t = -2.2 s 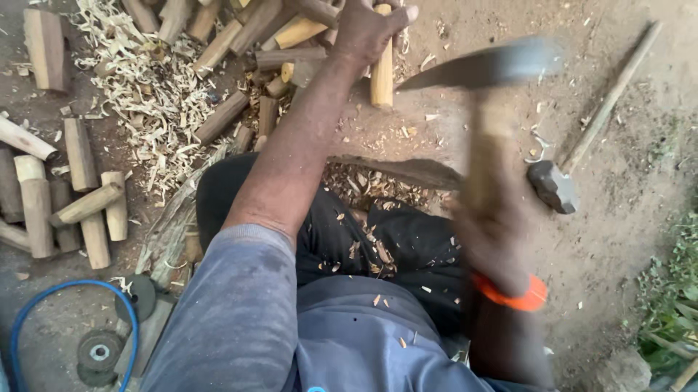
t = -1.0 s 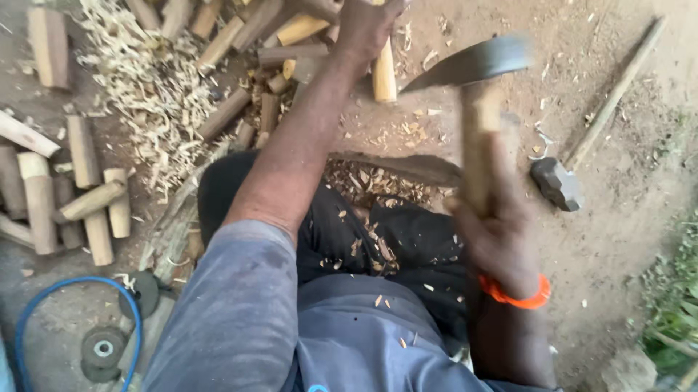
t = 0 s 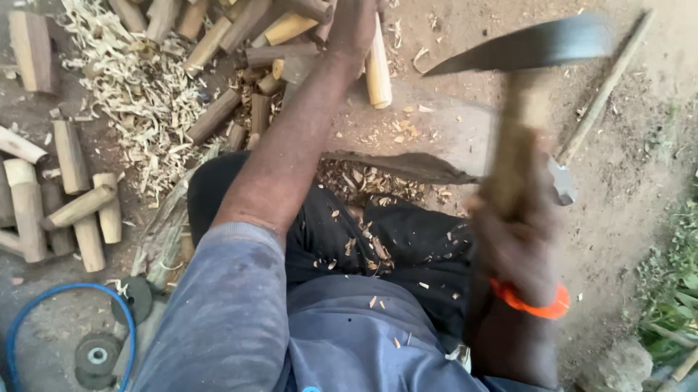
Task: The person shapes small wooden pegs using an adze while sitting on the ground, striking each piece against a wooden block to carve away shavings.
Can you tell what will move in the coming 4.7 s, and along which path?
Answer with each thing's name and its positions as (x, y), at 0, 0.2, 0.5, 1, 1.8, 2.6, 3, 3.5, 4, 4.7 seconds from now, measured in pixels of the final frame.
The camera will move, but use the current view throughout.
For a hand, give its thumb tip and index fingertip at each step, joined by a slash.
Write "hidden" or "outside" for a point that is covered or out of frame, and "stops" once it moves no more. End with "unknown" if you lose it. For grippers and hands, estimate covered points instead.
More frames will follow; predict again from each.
adze with wooden handle: (517, 147) (581, 163) (519, 145) (497, 157) (436, 155) (481, 218) (538, 264) (538, 264) (528, 266) (473, 208)
pale yellow wooden peg: (376, 60) (376, 68) (375, 67) (379, 71) (373, 72) (431, 57) (430, 85) (355, 108) (229, 106) (0, 226)
left hand: (384, 3)/(383, 15) (385, 6)/(381, 16) (390, 14)/(382, 19) (377, 15)/(369, 20) (376, 15)/(369, 15) (428, 53)/(432, 19) (424, 75)/(413, 45) (355, 108)/(336, 71) (250, 94)/(212, 70) (94, 125)/(93, 115)
right hand: (478, 206)/(552, 129) (498, 216)/(572, 166) (475, 206)/(534, 142) (456, 212)/(505, 151) (428, 199)/(451, 132) (468, 225)/(501, 188) (526, 357)/(551, 276) (467, 305)/(489, 242) (464, 293)/(475, 227) (454, 221)/(489, 191)

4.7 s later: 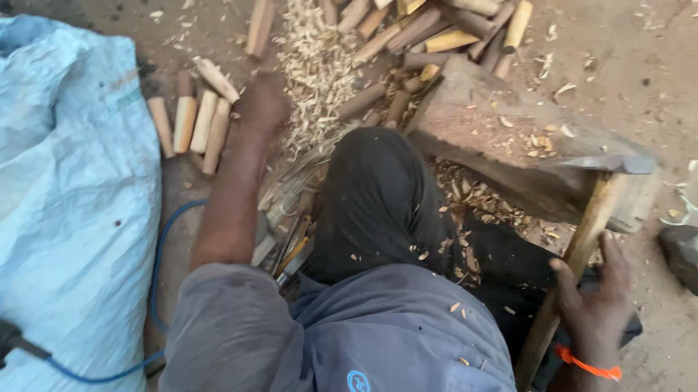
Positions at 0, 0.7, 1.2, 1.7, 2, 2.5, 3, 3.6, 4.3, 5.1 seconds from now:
adze with wooden handle: (580, 250) (597, 261) (595, 272) (622, 285) (635, 276) (586, 274) (611, 241) (597, 239) (595, 215) (580, 212)
dark brown wooden peg: hidden (411, 57) (520, 123) (508, 197) (503, 151) (609, 163) (541, 96) (543, 117) (546, 128) (535, 130)
left hand: (280, 94)/(282, 88) (403, 59)/(394, 44) (546, 123)/(556, 89) (519, 224)/(527, 215) (497, 205)/(503, 185) (618, 191)/(618, 161) (569, 36)/(566, 69) (561, 78)/(569, 94) (574, 110)/(569, 121) (565, 110)/(558, 121)
right hand: (553, 262)/(605, 241) (544, 273)/(597, 250) (542, 275)/(595, 252) (579, 288)/(634, 254) (579, 283)/(640, 251) (548, 276)/(601, 240) (556, 273)/(617, 241) (552, 260)/(620, 211) (555, 250)/(617, 196) (539, 253)/(588, 198)

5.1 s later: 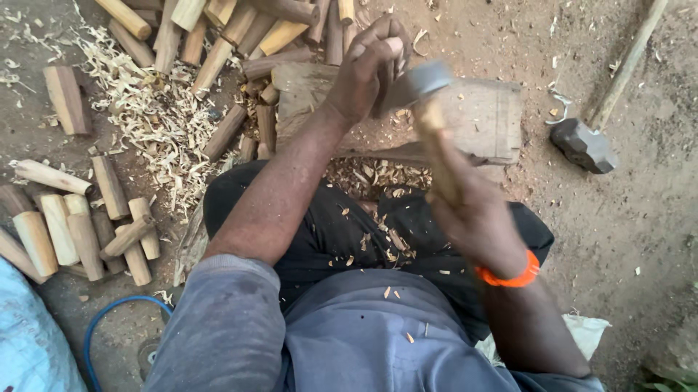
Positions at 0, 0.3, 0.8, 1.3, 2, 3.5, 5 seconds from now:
adze with wooden handle: (441, 155) (493, 150) (471, 146) (441, 158) (487, 163) (514, 163) (496, 169)
dark brown wooden peg: (384, 76) (386, 77) (383, 74) (381, 74) (396, 65) (107, 226) (107, 226)
reddish brown wooden peg: (225, 132) (225, 132) (225, 132) (225, 132) (225, 132) (252, 103) (368, 26)
left hand: (399, 44)/(402, 56) (389, 38)/(395, 52) (392, 42)/(393, 56) (388, 32)/(395, 51) (415, 39)/(407, 22) (254, 101)/(242, 94) outside
right hand: (435, 199)/(446, 134) (471, 194)/(513, 124) (450, 193)/(481, 121) (433, 204)/(449, 133) (472, 211)/(507, 157) (488, 183)/(537, 121) (479, 200)/(514, 134)

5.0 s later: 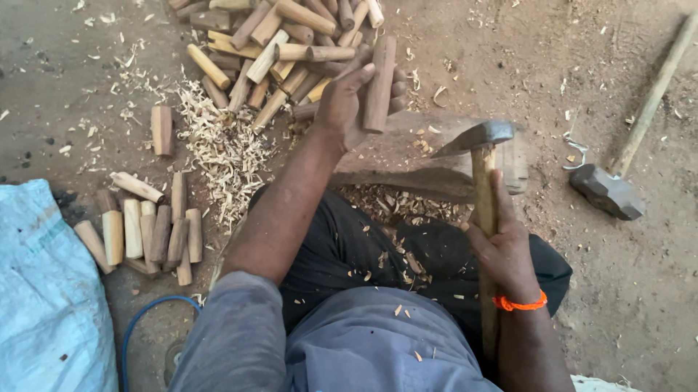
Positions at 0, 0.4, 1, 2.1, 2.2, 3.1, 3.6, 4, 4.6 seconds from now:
adze with wooden handle: (485, 201) (487, 204) (488, 197) (475, 190) (482, 182) (453, 184) (462, 184) (450, 192) (460, 201)
reddish brown wooden peg: (378, 85) (391, 95) (415, 79) (388, 119) (387, 117) (386, 116) (387, 119) (385, 115) (388, 110)
left hand: (368, 65)/(379, 43) (394, 93)/(402, 63) (404, 97)/(404, 74) (404, 95)/(412, 99) (409, 95)/(414, 101) (405, 95)/(410, 104) (407, 96)/(410, 102) (395, 75)/(411, 88) (400, 83)/(420, 89)
right hand: (471, 228)/(500, 172) (465, 228)/(501, 175) (468, 225)/(503, 171) (461, 226)/(486, 168) (466, 229)/(496, 166) (442, 221)/(462, 160) (450, 223)/(475, 162) (438, 226)/(455, 166) (448, 228)/(472, 176)

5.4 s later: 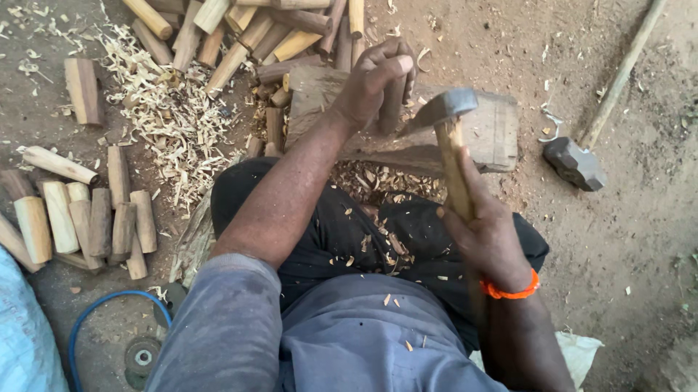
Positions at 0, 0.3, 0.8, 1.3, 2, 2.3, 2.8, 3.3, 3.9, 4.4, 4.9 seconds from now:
adze with wooden handle: (456, 174) (518, 181) (545, 188) (528, 178) (438, 173) (476, 167) (482, 167) (476, 166) (519, 176) (452, 173) (443, 168)
left hand: (406, 65)/(407, 73) (409, 70)/(412, 77) (414, 70)/(416, 79) (407, 68)/(409, 75) (400, 55)/(405, 64) (390, 53)/(403, 66) (400, 62)/(404, 74) (401, 67)/(404, 79) (395, 59)/(401, 71) (408, 64)/(402, 70) (412, 63)/(416, 73)
right hand: (442, 213)/(470, 148) (478, 215)/(537, 151) (492, 220)/(569, 161) (478, 212)/(546, 148) (428, 212)/(447, 150) (452, 207)/(484, 143) (460, 212)/(492, 136) (459, 213)/(491, 152) (475, 212)/(542, 143) (441, 209)/(462, 146) (431, 206)/(452, 142)

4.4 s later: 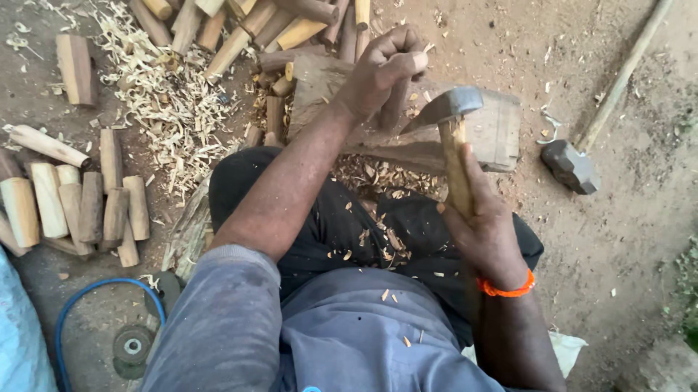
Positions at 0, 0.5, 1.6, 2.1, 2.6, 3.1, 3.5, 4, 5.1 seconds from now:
adze with wooden handle: (458, 172) (451, 166) (576, 200) (559, 185) (535, 185) (488, 172) (453, 179) (455, 168) (449, 175)
left hand: (420, 58)/(412, 65) (423, 58)/(426, 68) (415, 60)/(422, 77) (412, 54)/(418, 65) (414, 54)/(417, 69) (412, 52)/(419, 64) (416, 56)/(423, 64) (414, 59)/(420, 77) (409, 50)/(417, 73)
right hand: (445, 208)/(471, 145) (436, 204)/(463, 140) (508, 231)/(619, 180) (498, 221)/(597, 161) (482, 214)/(562, 153) (455, 204)/(508, 143) (438, 214)/(468, 154) (460, 203)/(497, 141) (440, 210)/(458, 146)

